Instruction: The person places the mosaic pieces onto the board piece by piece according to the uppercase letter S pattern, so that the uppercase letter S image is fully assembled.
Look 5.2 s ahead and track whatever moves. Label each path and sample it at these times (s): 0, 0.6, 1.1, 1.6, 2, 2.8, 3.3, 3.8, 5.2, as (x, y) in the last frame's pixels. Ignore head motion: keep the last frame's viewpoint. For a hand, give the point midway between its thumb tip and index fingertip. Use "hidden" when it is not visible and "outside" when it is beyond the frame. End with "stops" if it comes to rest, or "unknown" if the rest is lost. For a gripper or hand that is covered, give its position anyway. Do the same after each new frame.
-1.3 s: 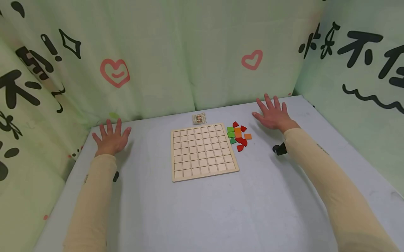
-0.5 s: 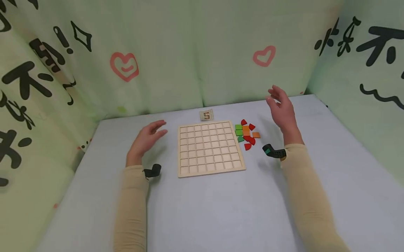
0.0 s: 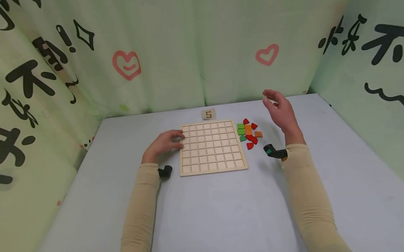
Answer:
right hand: (268, 95) (261, 118) (258, 124) stops

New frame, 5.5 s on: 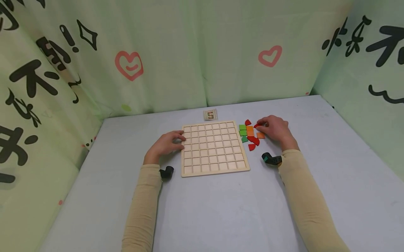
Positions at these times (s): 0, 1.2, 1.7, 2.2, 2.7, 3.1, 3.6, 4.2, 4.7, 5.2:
red quarter-circle mosaic piece: (257, 126) (219, 124) (212, 129) (208, 131) (205, 130) (202, 131) stops
right hand: (262, 126) (224, 125) (217, 130) (213, 131) (211, 130) (208, 130) (206, 133) (207, 134) (207, 134) (210, 130)

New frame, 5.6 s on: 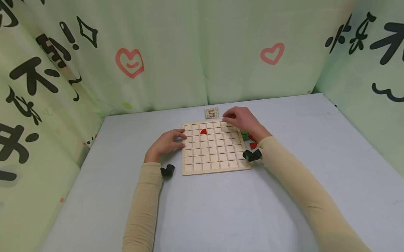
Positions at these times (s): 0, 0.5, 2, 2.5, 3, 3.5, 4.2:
right hand: (228, 119) (252, 117) (257, 124) (255, 124) (256, 125) (260, 123) (259, 123)

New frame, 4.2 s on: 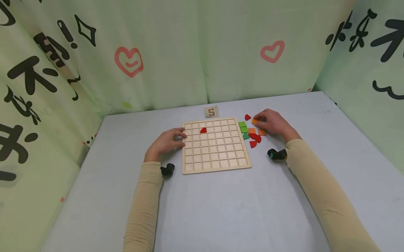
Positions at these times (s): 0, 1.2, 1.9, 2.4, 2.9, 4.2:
orange square mosaic piece: (255, 121) (245, 109) (232, 111) (214, 125) (209, 129) (211, 130)
right hand: (259, 122) (249, 111) (236, 112) (219, 126) (215, 128) (228, 116)

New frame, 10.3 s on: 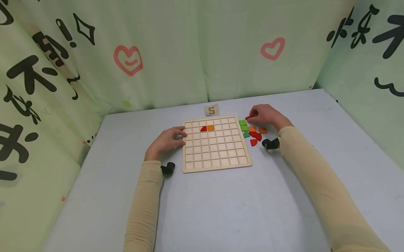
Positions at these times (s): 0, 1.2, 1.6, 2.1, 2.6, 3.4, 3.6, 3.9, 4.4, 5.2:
red quarter-circle mosaic piece: (248, 118) (250, 115) (231, 117) (220, 124) (218, 126) stops
right hand: (254, 119) (251, 118) (234, 119) (223, 126) (223, 127) (222, 128) (222, 127) (225, 122) (244, 117) (247, 122)

